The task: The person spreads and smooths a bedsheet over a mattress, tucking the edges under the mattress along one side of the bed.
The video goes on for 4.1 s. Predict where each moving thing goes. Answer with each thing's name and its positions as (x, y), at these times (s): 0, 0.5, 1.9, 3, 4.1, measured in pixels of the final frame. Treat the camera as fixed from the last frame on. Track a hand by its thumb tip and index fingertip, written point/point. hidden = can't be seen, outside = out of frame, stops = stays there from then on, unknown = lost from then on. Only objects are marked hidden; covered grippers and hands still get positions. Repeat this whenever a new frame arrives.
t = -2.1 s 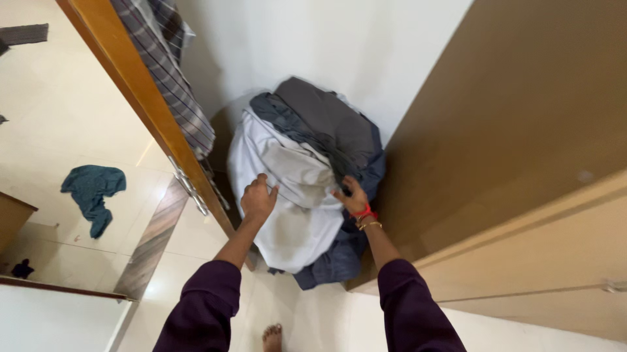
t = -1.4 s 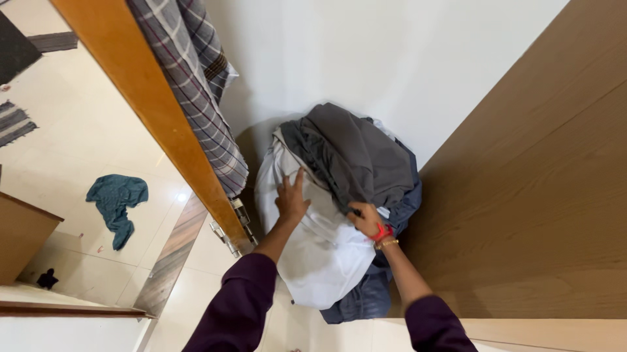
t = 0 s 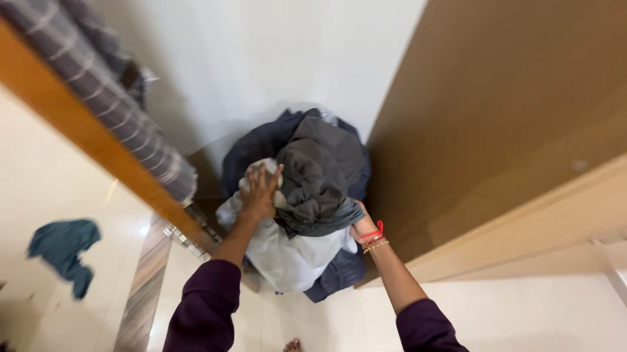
grey fitted bedsheet: (299, 200) (338, 214) outside outside outside
left hand: (273, 211)/(280, 170) (365, 212)/(368, 201) outside outside outside
right hand: (342, 201)/(332, 198) (366, 264)/(398, 233) outside outside outside

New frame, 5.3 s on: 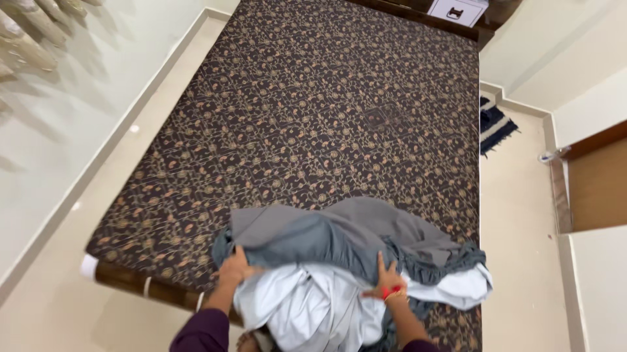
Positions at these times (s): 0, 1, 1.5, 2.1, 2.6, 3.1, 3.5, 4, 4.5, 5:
grey fitted bedsheet: (338, 266) (291, 116) (264, 166) (261, 188) (222, 163) (227, 158) (224, 142) (222, 126) (266, 119) (279, 126)
left hand: (264, 272)/(237, 245) (207, 115)/(191, 85) (177, 193)/(178, 186) (235, 234)/(239, 217) (65, 149)/(59, 137) (193, 193)/(199, 156) (140, 125)/(141, 124) (38, 84)/(37, 85) (298, 124)/(292, 99) (184, 65)/(182, 64)
right hand: (363, 298)/(382, 249) (384, 143)/(394, 122) (398, 226)/(398, 210) (263, 225)/(270, 220) (361, 181)/(364, 176) (283, 188)/(282, 178) (282, 173)/(287, 157) (428, 125)/(435, 111) (314, 116)/(307, 97) (390, 130)/(391, 111)

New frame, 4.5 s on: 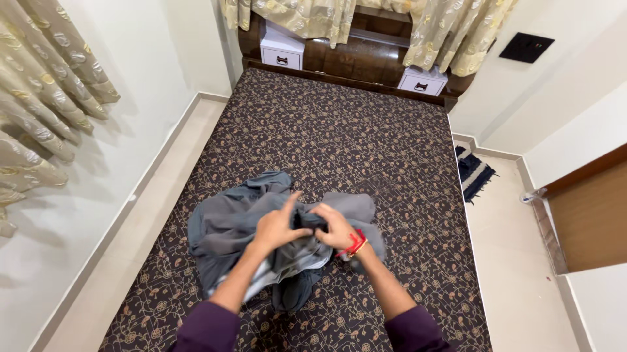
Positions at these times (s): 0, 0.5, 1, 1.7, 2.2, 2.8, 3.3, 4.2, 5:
grey fitted bedsheet: (276, 235) (288, 234) (276, 232) (303, 226) (276, 237) (280, 240) (286, 121) (308, 191) (290, 191)
left hand: (305, 235)/(298, 209) (202, 192)/(200, 190) (219, 225)/(213, 223) (222, 251)/(213, 240) (235, 275)/(211, 238) (242, 257)/(243, 258) (225, 129)/(234, 110) (233, 221)/(229, 216) (170, 223)/(171, 212)
right hand: (320, 231)/(313, 214) (388, 223)/(386, 207) (370, 214)/(365, 213) (441, 227)/(447, 216) (320, 259)/(314, 221) (320, 267)/(322, 256) (375, 146)/(377, 127) (339, 270)/(348, 247) (372, 214)/(371, 205)

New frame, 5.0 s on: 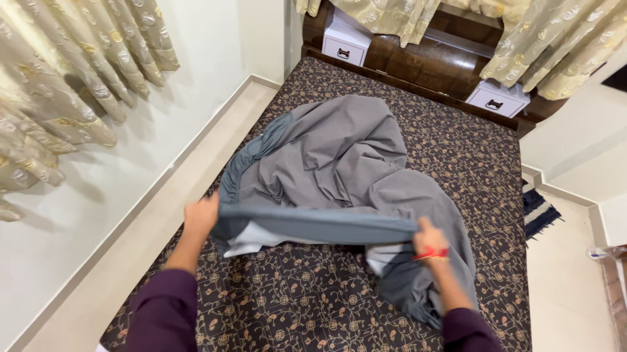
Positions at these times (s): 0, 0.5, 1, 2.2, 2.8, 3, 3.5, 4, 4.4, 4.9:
grey fitted bedsheet: (338, 191) (326, 206) (317, 243) (287, 288) (217, 321) (219, 342) (237, 330) (241, 327) (244, 323) (237, 333)
left hand: (213, 201)/(216, 190) (184, 245)/(186, 242) (178, 316)/(176, 303) (191, 316)/(186, 311) outside outside (154, 311)/(152, 305) (116, 300)/(133, 298) (107, 339)/(109, 344) (141, 299)/(145, 288)
right hand: (422, 233)/(422, 223) (417, 316)/(419, 299) outside outside outside outside outside outside outside outside/(185, 338)

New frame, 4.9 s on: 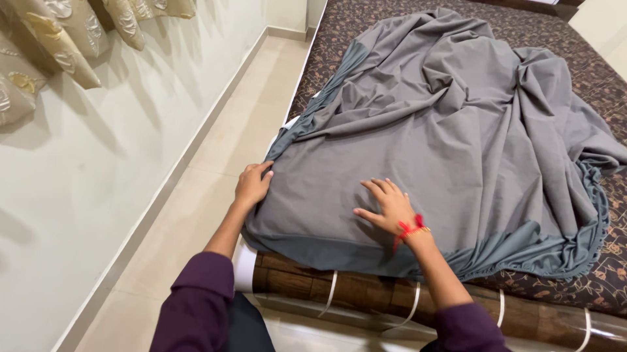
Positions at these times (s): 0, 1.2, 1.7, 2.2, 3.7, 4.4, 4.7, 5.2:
grey fitted bedsheet: (441, 147) (430, 150) (438, 139) (433, 144) (444, 171) (442, 162) (443, 164) (450, 169)
left hand: (272, 172)/(271, 161) (294, 161)/(289, 155) (312, 177)/(301, 147) (290, 166)/(282, 149) (282, 259)/(280, 268) (370, 248)/(368, 227) (412, 261)/(420, 225) (421, 268)/(430, 220)
right hand: (356, 213)/(364, 182) (397, 180)/(402, 178) (405, 200)/(423, 168) (412, 184)/(428, 159) (455, 336)/(456, 331) (527, 280)/(522, 259) (585, 322)/(588, 299) (582, 260)/(614, 253)

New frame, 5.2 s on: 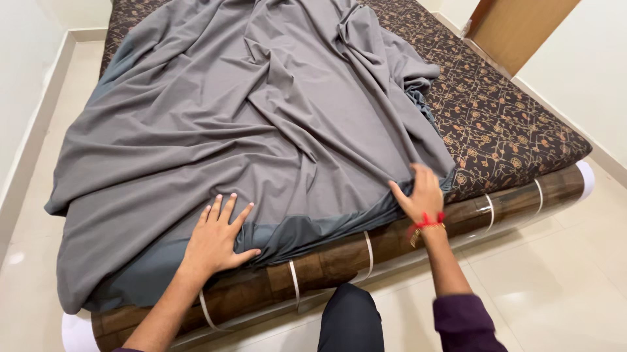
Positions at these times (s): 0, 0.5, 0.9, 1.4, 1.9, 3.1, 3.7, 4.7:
grey fitted bedsheet: (255, 142) (261, 139) (259, 140) (266, 142) (264, 139) (219, 148) (233, 139) (233, 130)
left hand: (259, 250)/(252, 200) (262, 246)/(248, 195) (262, 245)/(251, 194) (262, 247)/(247, 196) (257, 255)/(239, 216) (92, 226)/(85, 205) (68, 180)/(62, 184) (96, 227)/(78, 208)
right hand: (393, 182)/(413, 166) (446, 167)/(452, 171) (371, 231)/(375, 213) (449, 240)/(439, 231) (309, 245)/(309, 228) (179, 274)/(173, 268) (140, 172)/(153, 152) (149, 162)/(168, 134)

